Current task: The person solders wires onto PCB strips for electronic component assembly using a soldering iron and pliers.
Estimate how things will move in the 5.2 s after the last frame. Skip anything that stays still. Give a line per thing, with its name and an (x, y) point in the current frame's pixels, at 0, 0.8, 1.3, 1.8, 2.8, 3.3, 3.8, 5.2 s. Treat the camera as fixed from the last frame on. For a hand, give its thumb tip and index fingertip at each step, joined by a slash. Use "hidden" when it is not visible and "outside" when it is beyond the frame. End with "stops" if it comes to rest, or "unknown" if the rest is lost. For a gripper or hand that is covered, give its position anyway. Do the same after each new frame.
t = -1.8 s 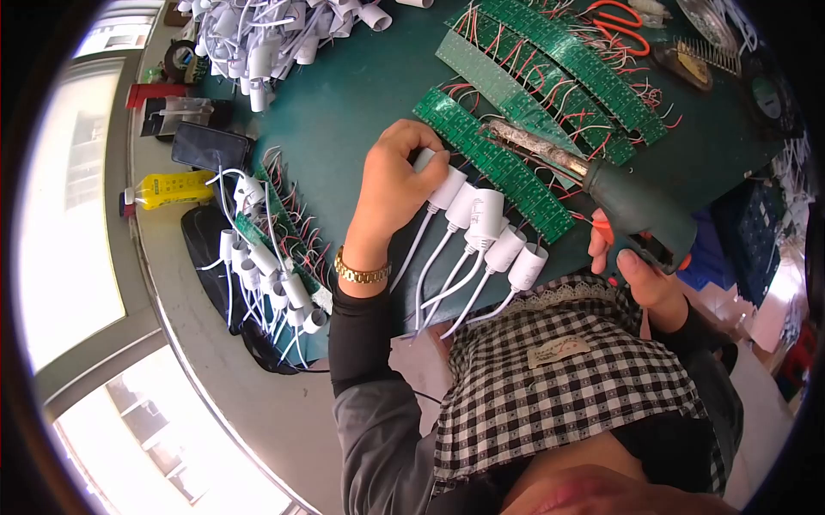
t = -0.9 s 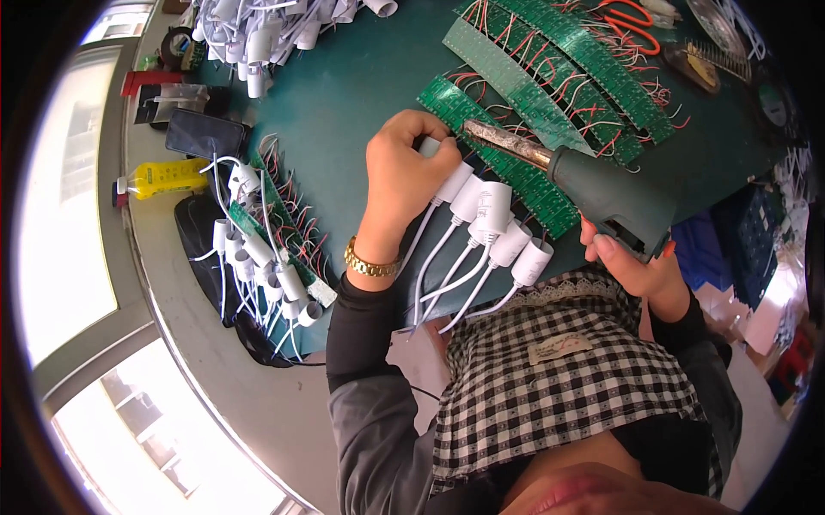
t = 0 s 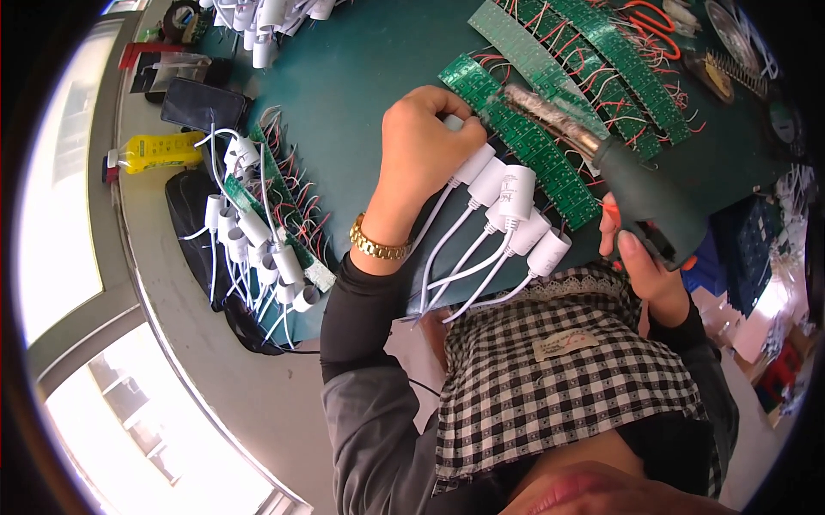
dark green soldering gun with orange trigger: (644, 196) (669, 184) (680, 195) (687, 203) (684, 199) (683, 196) (681, 182) (677, 226)
white lamp socket with cord: (454, 125) (453, 123) (456, 136) (461, 151) (461, 151) (461, 151) (461, 151) (492, 168)
white lamp socket with cord: hidden hidden hidden (263, 19) (431, 114) (434, 113) (440, 117) (455, 156)
left hand: (468, 121)/(457, 118) (468, 123)/(458, 120) (488, 124)/(474, 122) (265, 20)/(254, 31) (454, 109)/(451, 99) (454, 110)/(455, 111) (460, 112)/(451, 112) (478, 165)/(468, 149)
right hand: (601, 243)/(603, 211) (661, 233)/(624, 182) (663, 241)/(636, 189) (662, 245)/(640, 189) (666, 246)/(637, 188) (664, 245)/(634, 186) (670, 229)/(633, 180) (653, 269)/(622, 210)

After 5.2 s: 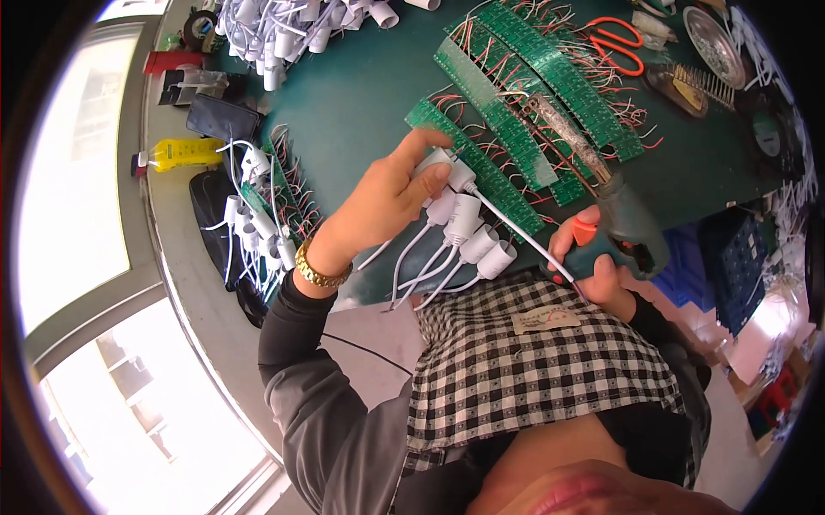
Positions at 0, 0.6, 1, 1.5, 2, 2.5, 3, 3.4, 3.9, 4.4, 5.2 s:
dark green soldering gun with orange trigger: (629, 221) (673, 208) (651, 179) (652, 206) (645, 251) (644, 172) (609, 182) (600, 181) (603, 162) (624, 166) (649, 152)
white lamp socket with cord: (432, 164) (402, 156) (427, 162) (436, 156) (424, 145) (444, 133) (443, 138) stops
left hand: (449, 171)/(444, 158) (417, 148)/(416, 142) (436, 155)/(433, 148) (450, 153)/(447, 149) (439, 142)/(438, 138) (455, 133)/(450, 128) (456, 138)/(450, 133) stops
right hand: (605, 260)/(579, 209) (655, 247)/(635, 198) (625, 228)/(604, 173) (631, 256)/(609, 210) (612, 286)/(606, 234) (619, 215)/(602, 168) (594, 224)/(583, 194) (586, 223)/(580, 202) (593, 202)/(583, 202) (602, 207)/(588, 179) (633, 198)/(612, 161)

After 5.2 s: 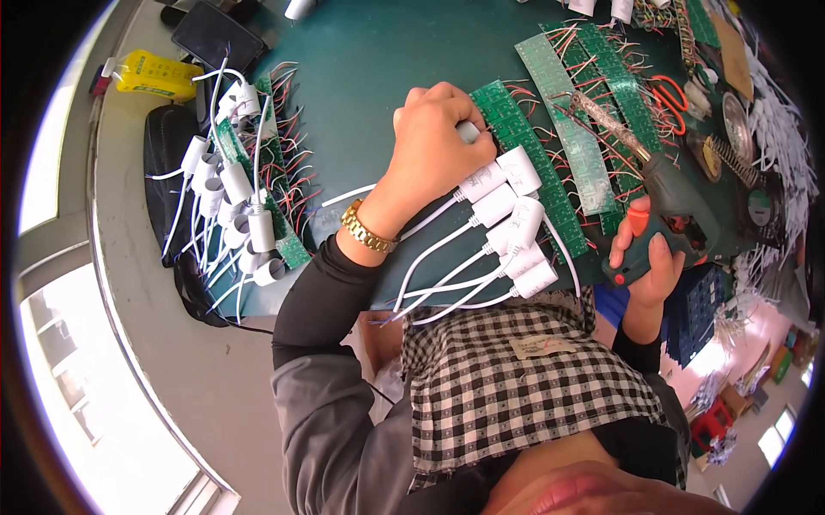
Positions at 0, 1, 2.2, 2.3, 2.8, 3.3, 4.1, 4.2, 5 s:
dark green soldering gun with orange trigger: (677, 201) (637, 206) (626, 206) (624, 209) (668, 206) (680, 233) (673, 226) (672, 225) (655, 213)
white lamp socket with cord: (468, 131) (467, 132) (467, 132) (466, 132) (464, 134) (467, 133) (460, 133) (460, 129) (461, 148)
left hand: (481, 137)/(478, 130) (476, 136)/(469, 132) (474, 136)/(469, 133) (473, 136)/(467, 133) (473, 136)/(467, 133) (471, 137)/(466, 134) (462, 133)/(457, 127) (463, 133)/(458, 128) outside
right hand: (657, 237)/(638, 199) (610, 247)/(607, 214) (606, 240)/(601, 221) (604, 239)/(601, 217) (636, 241)/(625, 203) (651, 264)/(635, 220) (646, 264)/(628, 218) (645, 264)/(628, 218) (632, 241)/(616, 204)

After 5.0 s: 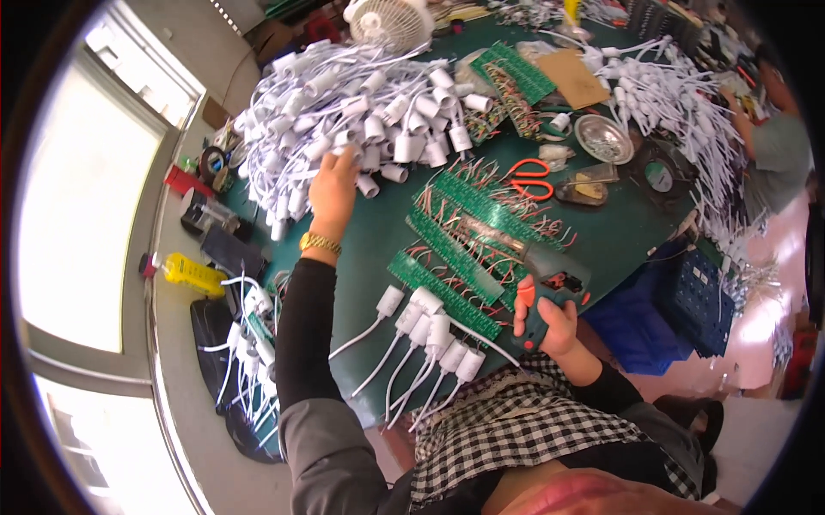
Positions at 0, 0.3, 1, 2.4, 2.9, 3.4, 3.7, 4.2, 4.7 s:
dark green soldering gun with orange trigger: (554, 269) (554, 273) (558, 276) (571, 267) (575, 265) (571, 264) (546, 262) (500, 276) (499, 287)
white lamp socket with cord: hidden (293, 172) (169, 212) (372, 273) (371, 275) (380, 285) (378, 284) (383, 282) (385, 282)
left hand: (352, 167)/(348, 151) (314, 156)/(309, 152) (146, 213)/(158, 204) (375, 271)/(371, 264) (378, 270)/(374, 263) (389, 279)/(384, 276) stops
right hand: (542, 301)/(523, 283) (543, 302)/(521, 284) (547, 302)/(525, 284) (562, 300)/(537, 277) (568, 300)/(540, 276) (562, 301)/(536, 277) (536, 302)/(517, 279) (492, 316)/(487, 307) (493, 328)/(490, 313)

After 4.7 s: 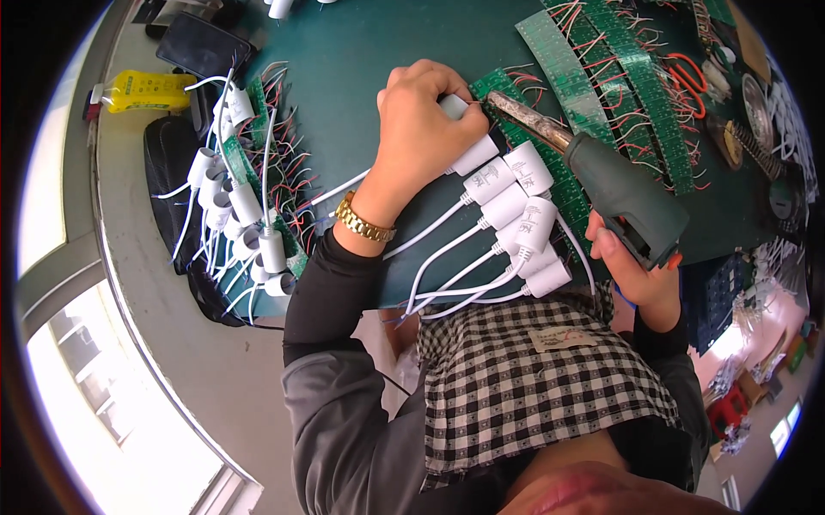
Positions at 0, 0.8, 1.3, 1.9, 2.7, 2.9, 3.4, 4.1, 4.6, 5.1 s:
dark green soldering gun with orange trigger: (624, 193) (711, 162) (689, 62) (666, 176) (645, 224) (643, 224) (652, 229) (677, 233) (705, 221) (724, 234)
white lamp socket with cord: (454, 107) (457, 104) (455, 105) (463, 120) (466, 121) (465, 121) (462, 120) (463, 116) (464, 120) (453, 126)
left hand: (465, 107)/(458, 101) (467, 105)/(460, 100) (472, 104)/(465, 96) (477, 120)/(473, 112) (477, 125)/(470, 118) (477, 124)/(470, 118) (471, 119)/(463, 114) (477, 118)/(470, 113) (475, 119)/(472, 109) outside
right hand: (594, 239)/(599, 218) (671, 201)/(696, 169) (675, 113)/(669, 85) (628, 212)/(618, 170) (608, 256)/(607, 241) (606, 257)/(605, 242) (611, 253)/(610, 239) (631, 269)/(624, 215) (668, 248)/(657, 201) (694, 261)/(687, 215)

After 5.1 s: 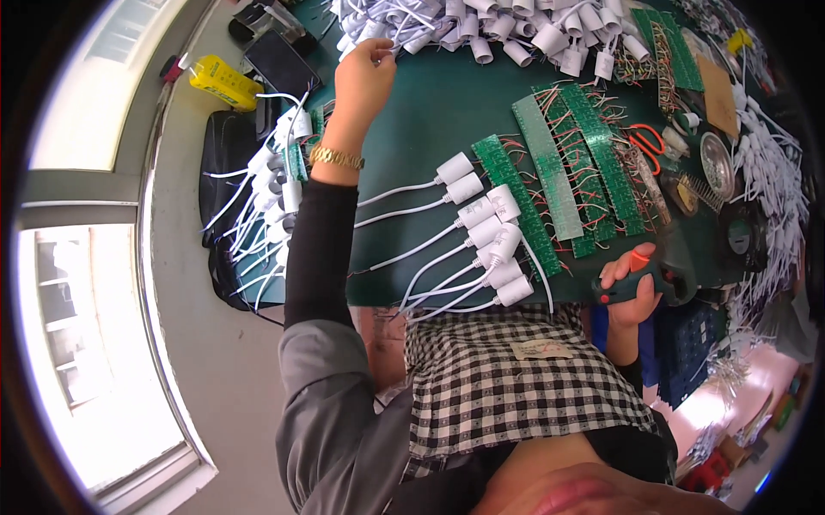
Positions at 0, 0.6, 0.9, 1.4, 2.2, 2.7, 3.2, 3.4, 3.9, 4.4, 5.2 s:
dark green soldering gun with orange trigger: (673, 257) (679, 267) (680, 266) (664, 253) (630, 230) (622, 218) (629, 232) (635, 232) (639, 224) (637, 216) (604, 200)
white lamp socket with cord: (454, 169) (454, 169) (454, 169) (454, 169) (454, 169) (458, 177) (488, 167) stops
white lamp socket with cord: (416, 41) (420, 113) (441, 154) (466, 134) (446, 156) (425, 197) (439, 196) (409, 143) (450, 162) (456, 169) (459, 165)
left hand: (391, 58)/(391, 47) (397, 76)/(403, 90) (412, 146)/(420, 135) (465, 150)/(479, 124) (459, 156)/(456, 152) (435, 173)/(435, 181) (463, 174)/(459, 194) (426, 135)/(426, 148) (462, 158)/(461, 151) (460, 168)/(464, 162) (464, 163)/(464, 161)

